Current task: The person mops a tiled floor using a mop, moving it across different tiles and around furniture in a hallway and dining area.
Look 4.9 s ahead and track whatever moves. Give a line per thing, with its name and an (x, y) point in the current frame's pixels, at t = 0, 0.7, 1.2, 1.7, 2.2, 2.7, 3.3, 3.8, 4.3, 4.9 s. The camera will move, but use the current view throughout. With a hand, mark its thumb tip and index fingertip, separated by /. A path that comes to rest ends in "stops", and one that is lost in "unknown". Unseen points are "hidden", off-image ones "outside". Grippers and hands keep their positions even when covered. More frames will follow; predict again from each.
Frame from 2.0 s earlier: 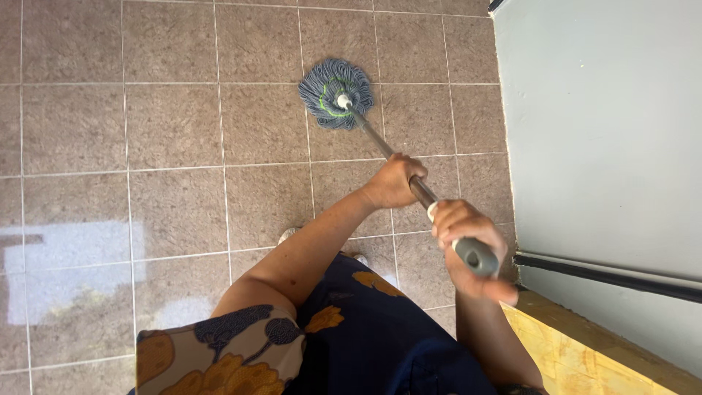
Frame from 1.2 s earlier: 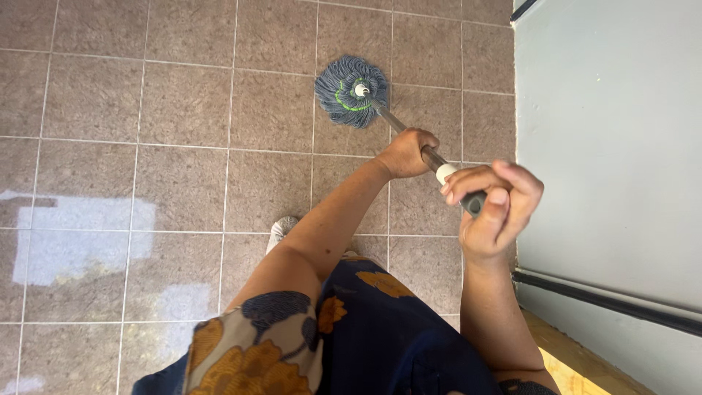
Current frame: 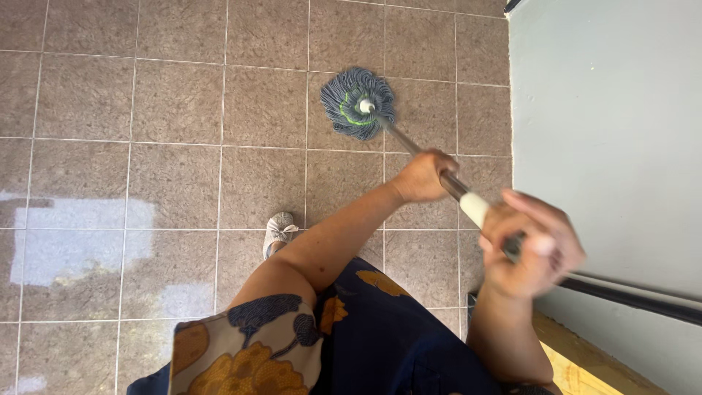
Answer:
string mop with gray head and metal handle: (409, 145) (409, 134) (461, 144) (489, 120) (498, 108) (502, 130) (563, 139) (605, 128) (607, 111) (607, 116)
left hand: (455, 182)/(443, 181) (444, 174)/(435, 171) (491, 195)/(476, 189) (502, 171)/(493, 170) (507, 161)/(500, 157) (522, 185)/(512, 182) (564, 194)/(552, 187) (591, 178)/(584, 173) (586, 155)/(584, 152) (587, 161)/(584, 155)
right hand: (542, 234)/(509, 196) (501, 195)/(466, 192) (628, 230)/(573, 241) (608, 196)/(568, 204) (601, 174)/(560, 178) (654, 212)/(598, 219) outside/(692, 234) outside outside/(676, 180) outside/(690, 189)

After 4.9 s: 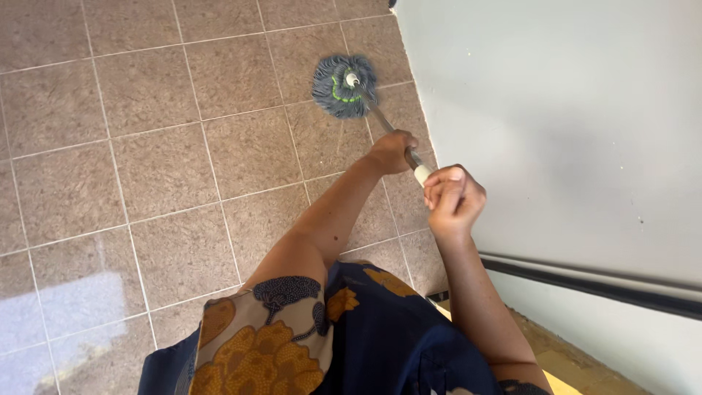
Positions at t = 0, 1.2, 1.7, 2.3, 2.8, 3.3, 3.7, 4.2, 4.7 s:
string mop with gray head and metal handle: (385, 124) (411, 128) (408, 127) (418, 114) (380, 134) (365, 142) (426, 126) (395, 147) (347, 177)
left hand: (413, 159)/(410, 154) (452, 172)/(441, 166) (442, 166)/(437, 163) (468, 148)/(459, 148) (445, 154)/(438, 154) (427, 159)/(419, 159) (481, 159)/(460, 159) (454, 163)/(449, 160) (410, 182)/(403, 182)
right hand: (461, 172)/(435, 188) (522, 189)/(484, 196) (517, 187)/(479, 203) (570, 164)/(528, 174) (628, 132)/(572, 157) (644, 168)/(580, 188) (644, 202)/(574, 213) outside/(652, 181) (642, 166)/(583, 194)

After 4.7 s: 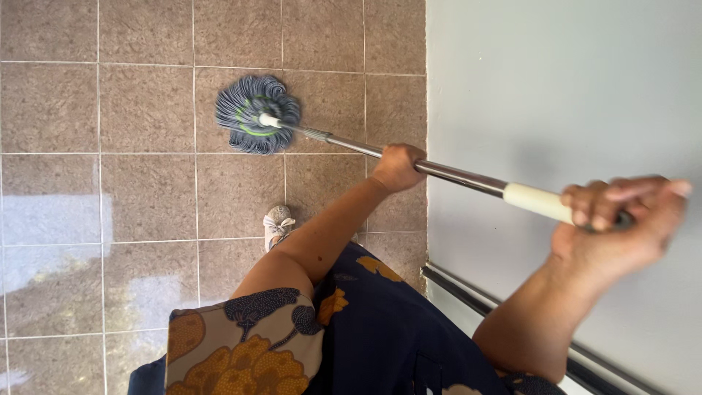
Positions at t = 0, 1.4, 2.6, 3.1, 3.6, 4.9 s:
string mop with gray head and metal handle: (369, 150) (279, 109) (336, 136) (338, 158) (429, 148) (450, 145)
left hand: (426, 172)/(419, 170) (342, 130)/(337, 129) (400, 161)/(398, 162) (403, 177)/(395, 179) (474, 191)/(465, 188) (490, 192)/(476, 188)
right hand: (684, 204)/(613, 219) (460, 161)/(422, 180) (618, 213)/(564, 211) (619, 243)/(562, 248) (619, 291)/(570, 267) (608, 290)/(556, 275)

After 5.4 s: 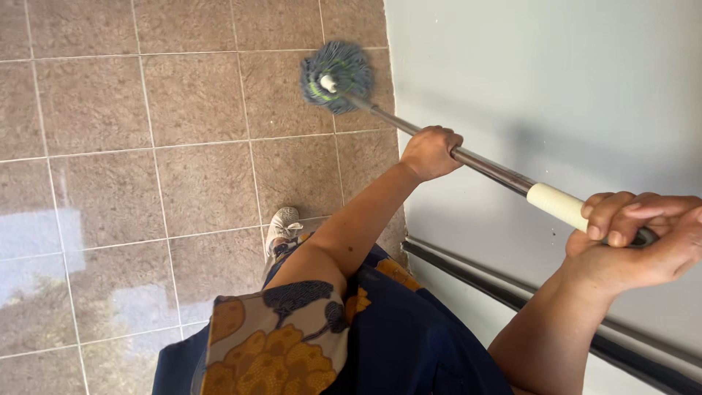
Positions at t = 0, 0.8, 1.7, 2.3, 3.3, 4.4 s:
string mop with gray head and metal handle: (404, 126) (381, 152) (345, 161) (310, 173) (252, 147) (245, 172)
left hand: (460, 157)/(450, 154) (444, 178)/(434, 176) (409, 178)/(408, 170) (384, 186)/(370, 194) (321, 151)/(318, 148) (334, 169)/(328, 170)
right hand: outside/(628, 225) (682, 269)/(613, 266) (644, 219)/(593, 222) (585, 282)/(520, 266) (371, 242)/(345, 225) (464, 221)/(420, 212)

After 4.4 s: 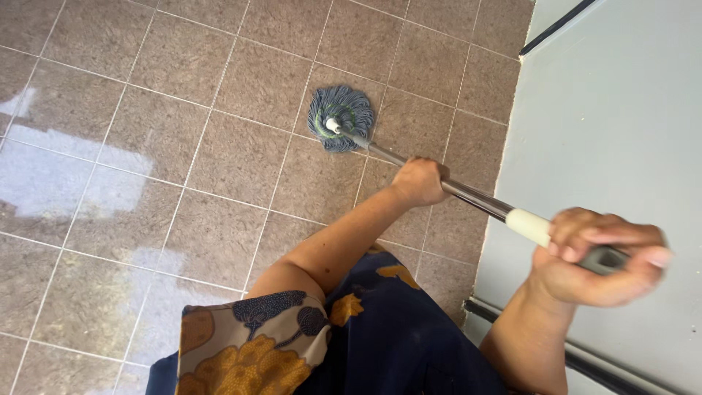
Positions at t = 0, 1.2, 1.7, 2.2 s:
string mop with gray head and metal handle: (392, 157) (345, 89) (437, 154) (397, 167)
left hand: (447, 188)/(439, 186) (397, 136)/(392, 135) (484, 199)/(479, 192) (447, 190)/(442, 183)
right hand: (650, 256)/(591, 239) (478, 168)/(447, 170) outside/(638, 268) (675, 237)/(623, 231)

